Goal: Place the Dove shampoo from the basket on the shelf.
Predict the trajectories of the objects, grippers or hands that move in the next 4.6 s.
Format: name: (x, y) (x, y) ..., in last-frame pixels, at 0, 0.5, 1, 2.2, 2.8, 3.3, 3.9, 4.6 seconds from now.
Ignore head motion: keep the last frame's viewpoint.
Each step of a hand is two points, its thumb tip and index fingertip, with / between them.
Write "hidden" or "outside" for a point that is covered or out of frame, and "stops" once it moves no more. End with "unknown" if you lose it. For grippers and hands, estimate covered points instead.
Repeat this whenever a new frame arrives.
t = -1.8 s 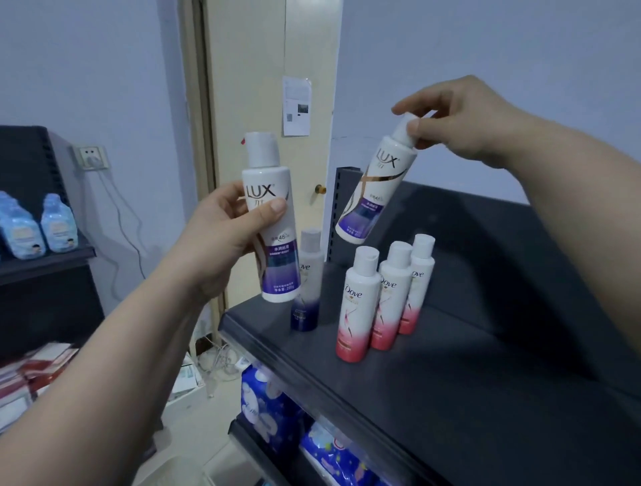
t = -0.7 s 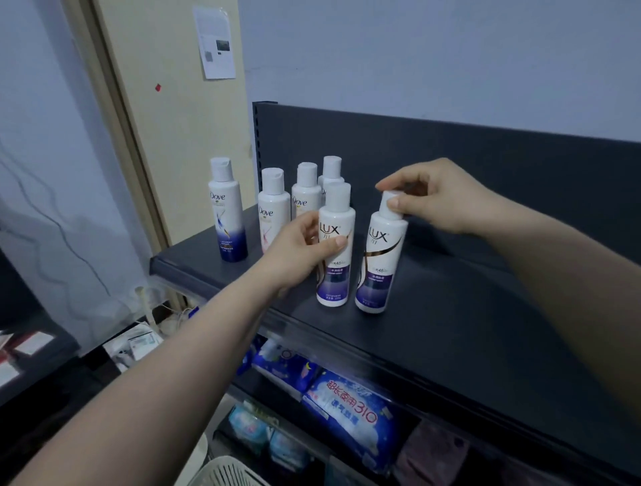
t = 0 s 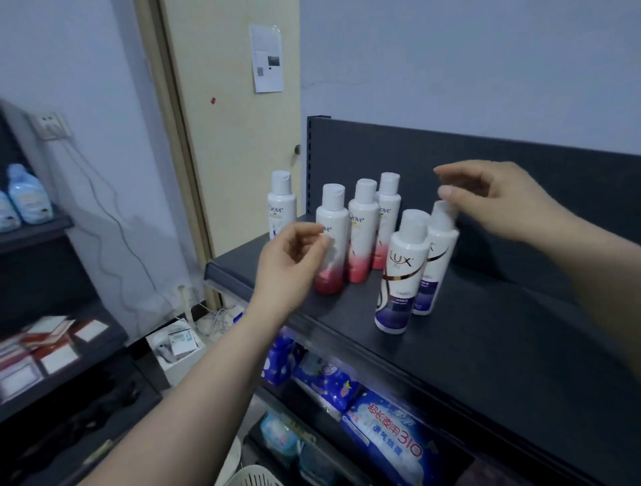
white and blue Dove bottle: (281, 210) (287, 222) (289, 222) hidden hidden hidden hidden hidden
left hand: (325, 241)/(322, 227) (291, 255)/(281, 234) (285, 253)/(277, 216) unknown
right hand: (438, 190)/(430, 171) (283, 178)/(272, 154) (290, 169)/(281, 150) unknown

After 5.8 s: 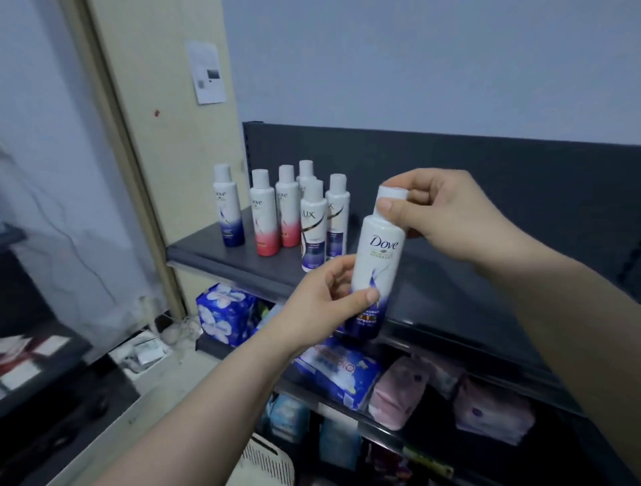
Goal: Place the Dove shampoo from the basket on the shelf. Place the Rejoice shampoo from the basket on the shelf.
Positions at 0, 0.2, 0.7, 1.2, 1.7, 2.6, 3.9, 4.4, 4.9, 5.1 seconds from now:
white and blue Dove bottle: (377, 263) (343, 208) (265, 89) (251, 170) (250, 197) (248, 191) stops
left hand: (376, 297)/(376, 264) (336, 255)/(331, 232) (207, 187)/(201, 174) (205, 184)/(201, 172) (218, 195)/(213, 185) (335, 145)/(327, 115) unknown
right hand: (379, 204)/(377, 198) (341, 147)/(343, 141) (259, 33)/(264, 34) (239, 143)/(247, 140) (238, 174)/(250, 166) (382, 142)/(384, 107) unknown

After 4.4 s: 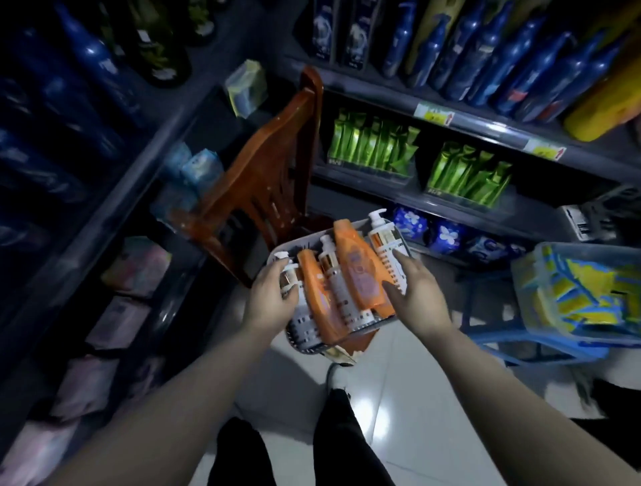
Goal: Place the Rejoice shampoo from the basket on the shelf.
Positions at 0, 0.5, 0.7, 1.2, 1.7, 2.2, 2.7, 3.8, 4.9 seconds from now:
orange Rejoice bottle: (322, 297) (322, 294) (324, 294) (311, 281) (18, 396) hidden hidden hidden hidden
orange Rejoice bottle: (360, 265) (357, 261) (356, 261) (365, 256) (244, 269) hidden hidden hidden hidden
left hand: (295, 286)/(288, 261) (329, 293)/(308, 284) (336, 288)/(317, 288) (317, 290)/(303, 275) (6, 434)/(51, 325) unknown
right hand: (386, 282)/(395, 250) (354, 280)/(366, 250) (348, 277)/(366, 251) (360, 272)/(364, 249) (257, 308)/(241, 242) unknown

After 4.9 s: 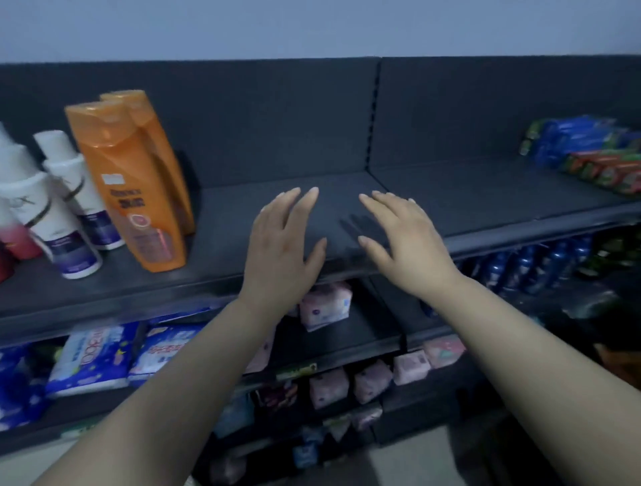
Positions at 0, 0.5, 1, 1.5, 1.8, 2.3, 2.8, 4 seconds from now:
orange Rejoice bottle: outside outside outside outside outside outside outside (584, 420)
left hand: (321, 237)/(310, 192) outside/(640, 285) outside outside outside outside outside outside/(636, 426)
right hand: (361, 237)/(365, 195) outside outside outside outside outside outside outside

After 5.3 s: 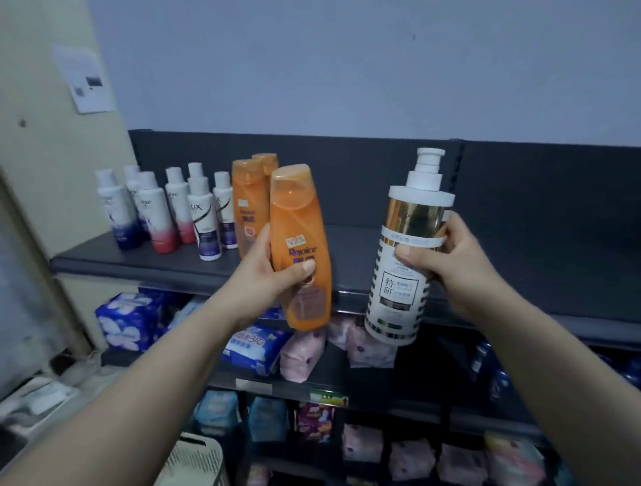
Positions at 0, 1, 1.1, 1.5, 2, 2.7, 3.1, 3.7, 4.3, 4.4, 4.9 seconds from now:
orange Rejoice bottle: (299, 248) (288, 206) (294, 194) (306, 129) (295, 125) (293, 194) (291, 190) stops
white and gold pump bottle: (408, 253) (338, 217) (338, 217) (338, 217) (338, 217) (338, 217) (338, 217) (338, 217) (328, 212) stops
left hand: (313, 264)/(302, 232) (299, 211)/(291, 190) (304, 199)/(297, 177) (313, 136)/(304, 111) (250, 144)/(247, 127) (241, 145)/(247, 141) (240, 141)/(247, 135) (333, 228)/(314, 185) (324, 259)/(313, 225) (322, 261)/(312, 226) (318, 256)/(304, 222)
right hand: (397, 257)/(411, 220) (339, 170)/(362, 121) (318, 132)/(327, 86) (303, 73)/(296, 64) (283, 99)/(283, 84) (283, 164)/(279, 159) (280, 164)/(274, 153) (351, 161)/(368, 141) (333, 235)/(329, 218) (336, 235)/(330, 217) (338, 241)/(348, 217)

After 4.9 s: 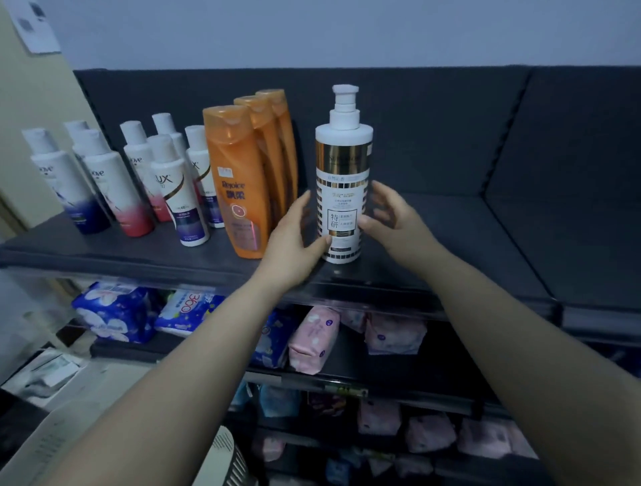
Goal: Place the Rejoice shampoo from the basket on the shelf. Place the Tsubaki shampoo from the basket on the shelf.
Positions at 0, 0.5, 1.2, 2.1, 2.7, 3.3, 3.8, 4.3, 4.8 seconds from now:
white and gold pump bottle: (343, 178) (355, 195) stops
left hand: (330, 240)/(309, 193) (500, 354)/(499, 291) outside outside outside outside outside unknown
right hand: (358, 220)/(370, 184) (545, 371)/(593, 315) unknown

